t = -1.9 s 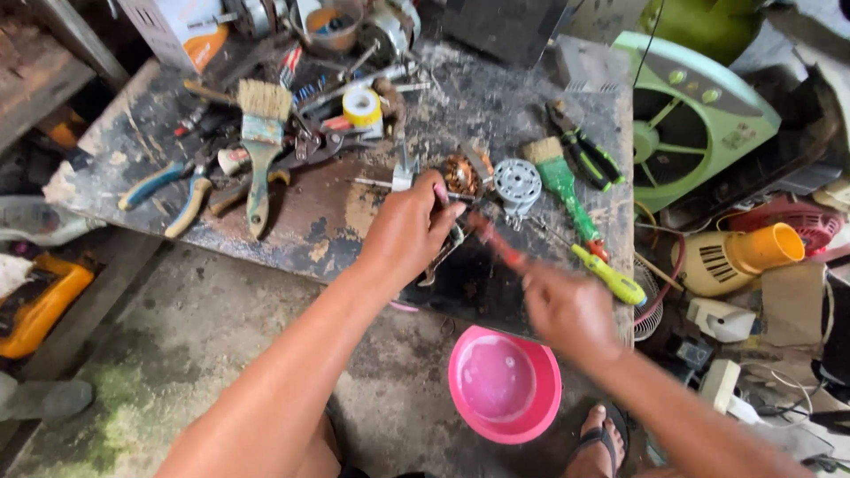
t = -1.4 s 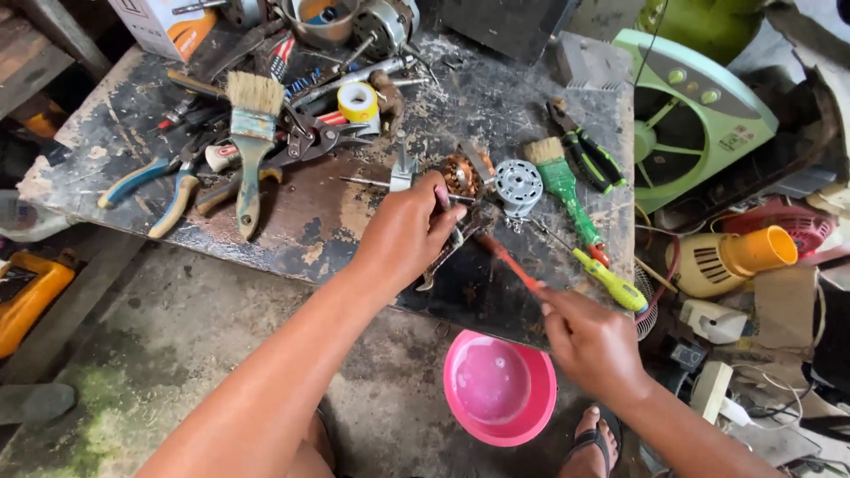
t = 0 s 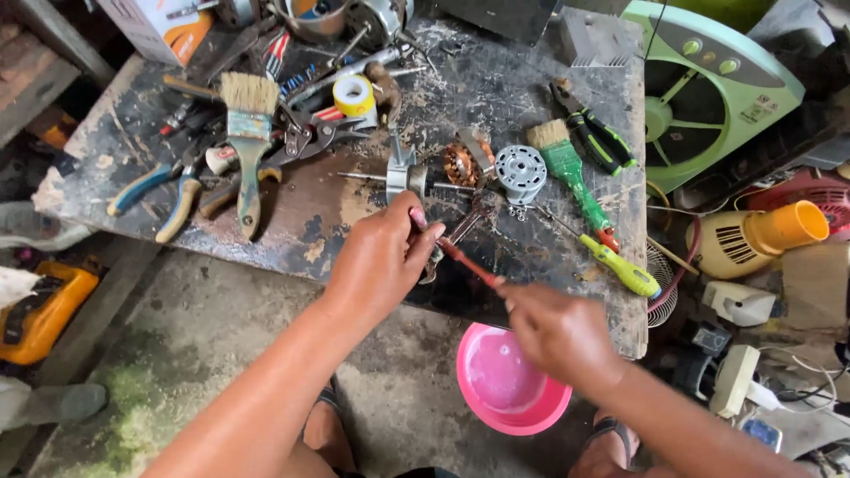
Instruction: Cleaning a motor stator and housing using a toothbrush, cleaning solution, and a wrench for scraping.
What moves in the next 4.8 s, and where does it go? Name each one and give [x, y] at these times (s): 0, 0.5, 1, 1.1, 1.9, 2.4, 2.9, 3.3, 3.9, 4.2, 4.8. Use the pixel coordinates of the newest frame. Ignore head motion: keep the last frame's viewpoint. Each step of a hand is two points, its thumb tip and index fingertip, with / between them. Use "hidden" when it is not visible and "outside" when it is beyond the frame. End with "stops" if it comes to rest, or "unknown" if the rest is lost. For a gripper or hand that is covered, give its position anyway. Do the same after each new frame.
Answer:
red toothbrush: [491, 280] [520, 255] [515, 262] [493, 292] [518, 252] [529, 255] [499, 279] [508, 269] [509, 257] [507, 259] [521, 266]
pink toothbrush: [422, 224] [455, 184] [440, 223] [425, 236] [427, 242] [462, 204] [436, 235] [420, 252] [419, 242] [420, 242] [437, 248]
metal wrench: [458, 234] [452, 244] [461, 236] [466, 234] [463, 237] [474, 232] [475, 237] [467, 244] [460, 247] [459, 247] [465, 251]
left hand: [439, 235]/[416, 231] [473, 195]/[452, 190] [453, 228]/[433, 229] [438, 242]/[419, 243] [442, 244]/[421, 248] [479, 208]/[458, 210] [448, 239]/[430, 243] [433, 255]/[412, 258] [434, 248]/[410, 248] [435, 248]/[412, 249] [453, 251]/[430, 250]
right hand: [521, 303]/[508, 297] [533, 283]/[520, 271] [528, 289]/[517, 281] [518, 311]/[504, 304] [531, 285]/[521, 275] [541, 277]/[530, 266] [522, 299]/[512, 292] [528, 298]/[517, 289] [527, 286]/[516, 279] [527, 286]/[515, 277] [540, 292]/[526, 279]

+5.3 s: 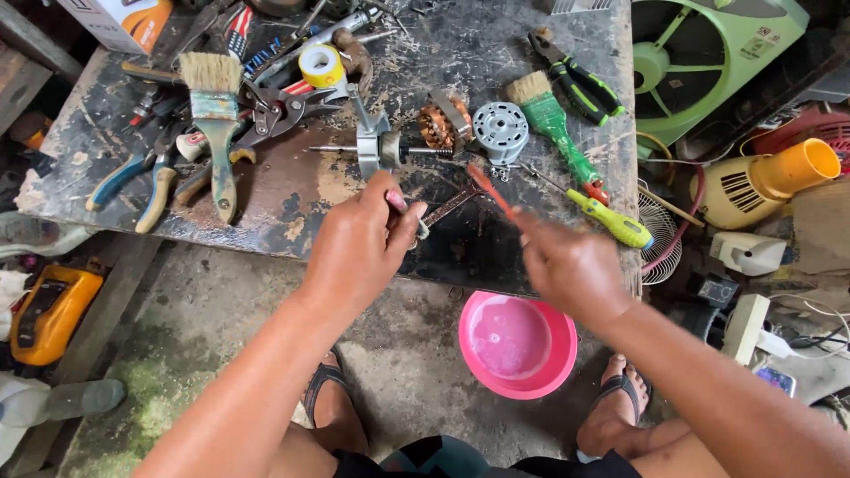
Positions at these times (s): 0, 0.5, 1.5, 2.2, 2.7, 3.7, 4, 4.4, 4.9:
red toothbrush: [511, 215] [471, 253] [481, 256] [561, 216] [567, 222] stops
pink toothbrush: [402, 208] [405, 205] [404, 208] [411, 214] [414, 196] [459, 201] [436, 203] [405, 206] [372, 210]
worn blue-green paintbrush: [216, 126] [216, 126] [216, 126] [216, 126] [216, 126] [216, 126] [216, 126] [239, 136] [395, 249]
metal wrench: [446, 208] [449, 201] [451, 203] [452, 207] [453, 204] [430, 211] [423, 213] [419, 214] [414, 216]
left hand: [415, 209]/[396, 213] [418, 209]/[398, 212] [416, 213]/[398, 217] [424, 216]/[404, 218] [427, 201]/[405, 203] [465, 209]/[443, 199] [398, 217]/[388, 211] [383, 220]/[365, 232] [388, 210]/[362, 217]
right hand: [525, 244]/[511, 224] [500, 274]/[481, 257] [510, 280]/[493, 262] [587, 250]/[575, 226] [612, 197]/[615, 185] [479, 207]/[448, 175] [303, 134]/[259, 130] [246, 159]/[234, 157] [495, 76]/[463, 29]

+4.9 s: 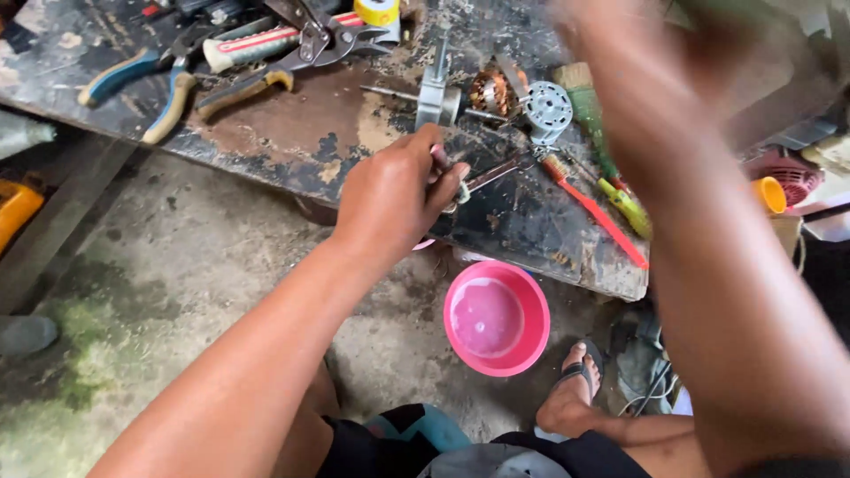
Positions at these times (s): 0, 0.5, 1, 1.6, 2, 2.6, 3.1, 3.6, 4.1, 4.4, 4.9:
pink toothbrush: [444, 165] [455, 163] [456, 164] [448, 169] [455, 169] [469, 160] [464, 164] [469, 160] [465, 161] [461, 163] [449, 150]
worn blue-green paintbrush: [413, 216] [499, 312] [520, 314] [554, 305] [555, 308] [556, 312] [586, 344] [558, 176] [569, 209] [565, 212] [537, 187]
metal wrench: [487, 178] [497, 175] [504, 177] [515, 177] [519, 176] [514, 179] [498, 180] [495, 187] [497, 176] [492, 174] [480, 194]
left hand: [460, 167]/[433, 170] [473, 169]/[446, 167] [473, 168]/[443, 168] [462, 172]/[436, 176] [469, 172]/[442, 173] [484, 165]/[457, 163] [479, 172]/[455, 165] [480, 178]/[462, 167] [471, 174]/[456, 164] [467, 173]/[451, 167] [457, 165]/[437, 155]
right hand: [590, 53]/outside [495, 318]/[494, 307] [514, 311]/[514, 310] [554, 304]/[560, 324] [555, 289]/[561, 302] [565, 314]/[563, 314] [587, 341]/[591, 344] [550, 168]/[558, 180] [570, 201]/[566, 214] [568, 203]/[564, 213] [531, 180]/[532, 192]

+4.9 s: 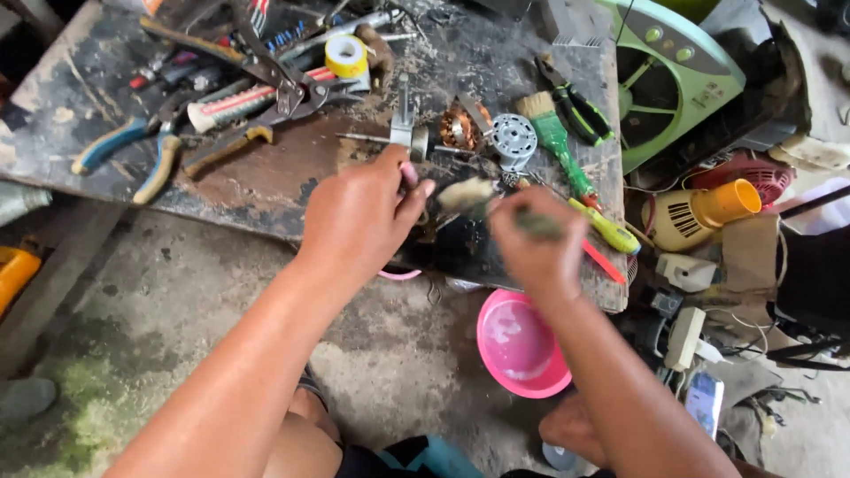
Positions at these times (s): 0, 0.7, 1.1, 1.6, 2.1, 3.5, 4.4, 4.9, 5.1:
pink toothbrush: [413, 181] [407, 180] [402, 183] [406, 175] [385, 174] [469, 194] [450, 197] stops
worn blue-green paintbrush: [501, 207] [512, 234] [529, 246] [500, 192] [496, 290] [479, 302] [559, 267] [560, 261] [521, 213]
metal wrench: [446, 219] [457, 201] [457, 204] [457, 217] [471, 212] [486, 192] [477, 197] [475, 198] [469, 206]
left hand: [422, 194]/[402, 186] [412, 194]/[395, 190] [406, 197]/[391, 193] [415, 183]/[405, 187] [396, 181]/[378, 185] [481, 201]/[455, 198] [458, 209]/[444, 201] stops
right hand: [496, 201]/[497, 213] [513, 231]/[511, 240] [537, 238]/[534, 244] [492, 179]/[498, 190] [489, 298]/[493, 291] [462, 299]/[470, 293] [569, 268]/[569, 268] [564, 261]/[568, 262] [525, 210]/[526, 218]

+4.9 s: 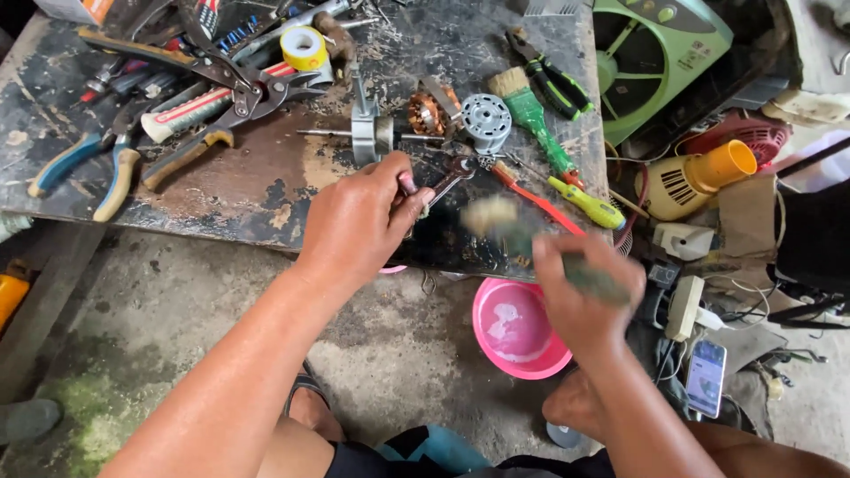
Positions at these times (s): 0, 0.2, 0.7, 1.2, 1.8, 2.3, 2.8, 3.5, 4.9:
pink toothbrush: [410, 187] [409, 192] [402, 188] [411, 188] [422, 187] [423, 180] [430, 173] [424, 168] [420, 177]
worn blue-green paintbrush: [538, 247] [494, 201] [505, 247] [581, 271] [579, 255] [571, 190] [528, 135] [536, 118] [518, 126]
metal wrench: [440, 190] [434, 199] [436, 187] [440, 191] [447, 185] [447, 181] [451, 175] [445, 183] [440, 184]
left hand: [420, 199]/[402, 194] [421, 203]/[402, 196] [415, 201]/[395, 195] [422, 201]/[403, 193] [434, 196]/[415, 192] [437, 185]/[419, 183] [446, 181]/[427, 179] [438, 176]/[422, 175] [436, 185]/[417, 181]
right hand: [543, 247]/[547, 248] [497, 197]/[499, 205] [499, 247]/[508, 248] [584, 274]/[596, 266] [575, 255]/[591, 249] [588, 165]/[593, 184] [528, 120]/[538, 125] [536, 102]/[544, 108] [518, 115]/[525, 116]

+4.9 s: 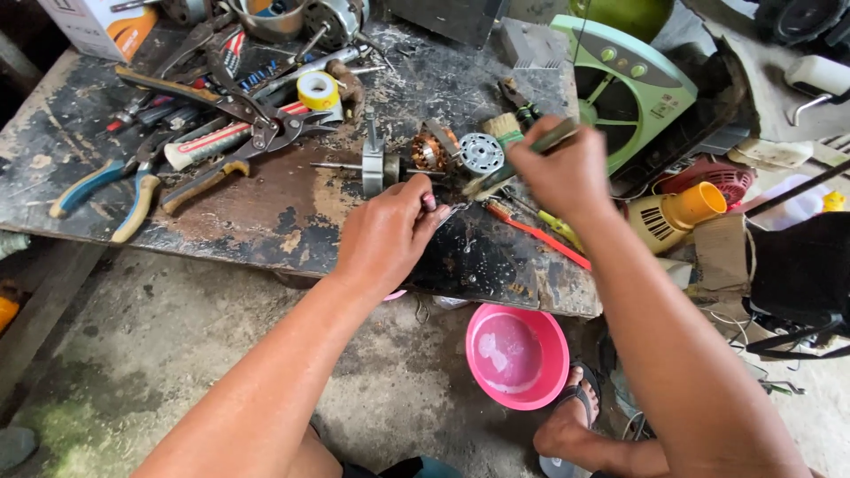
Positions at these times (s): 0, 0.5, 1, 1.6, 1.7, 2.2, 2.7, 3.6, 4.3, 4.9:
pink toothbrush: [429, 206] [434, 204] [430, 204] [427, 209] [425, 206] [423, 205] [423, 201] [421, 202] [390, 209] [385, 218]
worn blue-green paintbrush: [515, 163] [528, 169] [513, 169] [496, 174] [484, 191] [489, 214] [527, 253] [504, 222] [502, 270] [543, 295]
metal wrench: [449, 212] [455, 207] [448, 214] [445, 219] [444, 219] [451, 196] [436, 228] stops
left hand: [444, 214]/[426, 210] [447, 210]/[432, 210] [445, 214]/[427, 211] [438, 216]/[422, 212] [437, 213]/[420, 210] [436, 215]/[418, 212] [436, 208]/[419, 216] [434, 210]/[415, 214] [403, 204]/[384, 222] [386, 212]/[385, 229]
right hand: [515, 154]/[521, 155] [527, 160]/[531, 165] [517, 153]/[520, 160] [495, 163]/[499, 174] [484, 181]/[489, 189] [487, 205]/[492, 210] [523, 248]/[534, 248] [502, 214]/[511, 216] [502, 264]/[505, 275] [547, 284]/[551, 294]

